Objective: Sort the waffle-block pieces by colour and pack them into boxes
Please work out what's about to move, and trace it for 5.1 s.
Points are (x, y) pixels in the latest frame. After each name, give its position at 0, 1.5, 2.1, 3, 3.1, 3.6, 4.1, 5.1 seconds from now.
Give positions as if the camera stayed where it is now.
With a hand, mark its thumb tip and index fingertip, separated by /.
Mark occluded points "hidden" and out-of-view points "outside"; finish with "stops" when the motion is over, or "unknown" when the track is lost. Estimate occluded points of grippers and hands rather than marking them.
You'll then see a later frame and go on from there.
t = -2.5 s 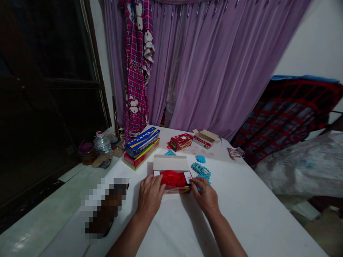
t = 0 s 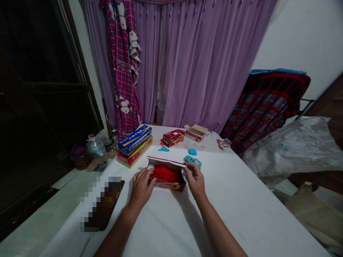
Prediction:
left hand: (153, 177)/(154, 170) (148, 172)/(152, 169) (152, 180)/(155, 175) (152, 172)/(158, 170) (152, 174)/(158, 171) (156, 182)/(161, 175) (162, 180)/(168, 175) (155, 176)/(159, 165)
right hand: (186, 167)/(185, 165) (183, 179)/(179, 173) (182, 185)/(179, 176) (174, 180)/(171, 174) (174, 180)/(171, 175) (174, 182)/(169, 177) (172, 180)/(168, 176) (182, 177)/(180, 169)

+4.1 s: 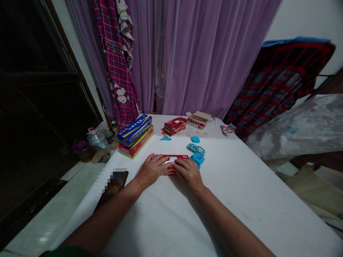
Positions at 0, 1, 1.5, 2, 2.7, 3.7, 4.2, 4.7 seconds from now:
red printed box of red pieces: (170, 163) (171, 166) (170, 166) (170, 164) (173, 164) (173, 165) (165, 155) (156, 141)
left hand: (165, 169)/(171, 164) (158, 166)/(161, 155) (155, 168)/(160, 161) (160, 169)/(164, 162) (165, 168)/(171, 162) (158, 172)/(160, 154) (156, 159)/(151, 145) (155, 148)/(150, 139)
right hand: (176, 169)/(172, 165) (185, 165)/(184, 158) (184, 169)/(183, 160) (182, 163)/(180, 157) (180, 165)/(177, 159) (190, 162)/(189, 154) (198, 169)/(194, 161) (213, 169)/(209, 162)

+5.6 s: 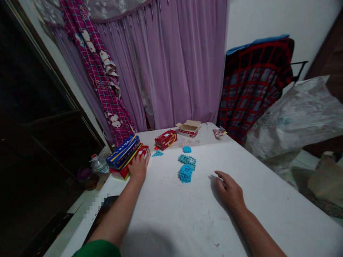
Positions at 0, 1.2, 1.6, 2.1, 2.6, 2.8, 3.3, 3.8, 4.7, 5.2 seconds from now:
red and white box with brown flaps: (189, 128) (191, 126) (193, 126) (168, 155) (154, 167) (155, 166) (155, 164) stops
left hand: (145, 162)/(145, 154) (189, 132)/(190, 130) (194, 127)/(194, 128) (182, 140)/(180, 138) (167, 157)/(165, 155) (168, 158)/(163, 158) (160, 179)/(161, 169) (164, 176)/(165, 170) (176, 182)/(180, 180) (174, 181)/(178, 181)
right hand: (218, 178)/(215, 172) (218, 169)/(214, 169) (218, 168)/(214, 168) (218, 171)/(214, 170) (219, 172)/(214, 171) (219, 172)/(214, 171) (218, 173)/(215, 172) (219, 173)/(216, 172) (197, 171)/(199, 167) (199, 166)/(201, 158)

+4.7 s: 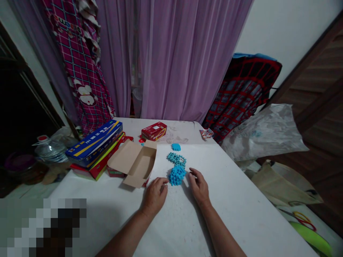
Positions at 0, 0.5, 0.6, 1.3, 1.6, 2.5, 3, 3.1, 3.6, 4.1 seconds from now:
stack of teal waffle blocks: (175, 158) (175, 158) (175, 158) (180, 159) (180, 160) (171, 156) (172, 158) (172, 158) (169, 150) (145, 153)
left hand: (164, 185)/(168, 183) (164, 185)/(169, 185) (167, 184)/(171, 185) (179, 165)/(182, 159) (179, 165)/(184, 155) (167, 157)/(173, 149) (170, 164)/(175, 154) (170, 163)/(174, 156) (169, 157)/(171, 149) (146, 160)/(146, 151)
right hand: (189, 174)/(189, 169) (188, 167)/(190, 158) (196, 163)/(197, 158) (212, 156)/(210, 155) (212, 157)/(210, 156) (211, 157)/(209, 156) stops

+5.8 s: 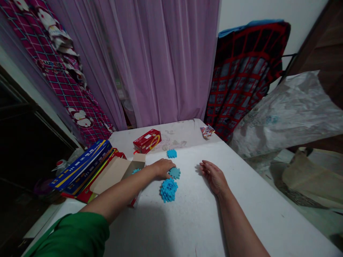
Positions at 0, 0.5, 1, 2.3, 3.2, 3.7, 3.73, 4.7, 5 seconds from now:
solid teal waffle block: (175, 173) (162, 161) (132, 182) (136, 176) (136, 176) (136, 176) (136, 176) hidden hidden
bunch of blue waffle blocks: (169, 188) (169, 188) (169, 188) (171, 190) (132, 189) stops
bunch of blue waffle blocks: (168, 196) (168, 196) (168, 196) (168, 196) (168, 196) (170, 193) (171, 194) (139, 169) (136, 173)
left hand: (170, 180)/(175, 170) (160, 171)/(162, 159) (126, 194)/(131, 178) (167, 200)/(172, 182) (126, 189)/(133, 175) (169, 206)/(171, 185) (169, 206)/(172, 186) (136, 175)/(138, 165) (131, 183)/(136, 168)

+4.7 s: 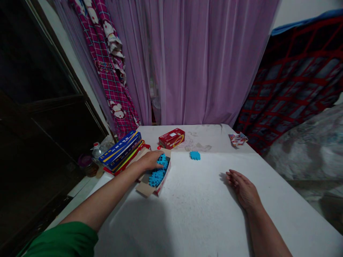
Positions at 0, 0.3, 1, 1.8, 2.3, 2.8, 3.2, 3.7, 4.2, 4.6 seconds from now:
bunch of blue waffle blocks: (162, 162) (160, 165) (160, 171) stops
solid blue waffle block: (195, 155) (195, 155) (195, 155) (188, 154) (162, 160) (162, 166) stops
left hand: (162, 167)/(163, 158) (158, 172)/(162, 160) (182, 161)/(186, 153) (187, 162)/(188, 154) (160, 167)/(162, 157) (154, 183)/(160, 169) (142, 170)/(147, 165) (143, 177)/(145, 178) (154, 178)/(150, 180) (154, 174)/(153, 174)

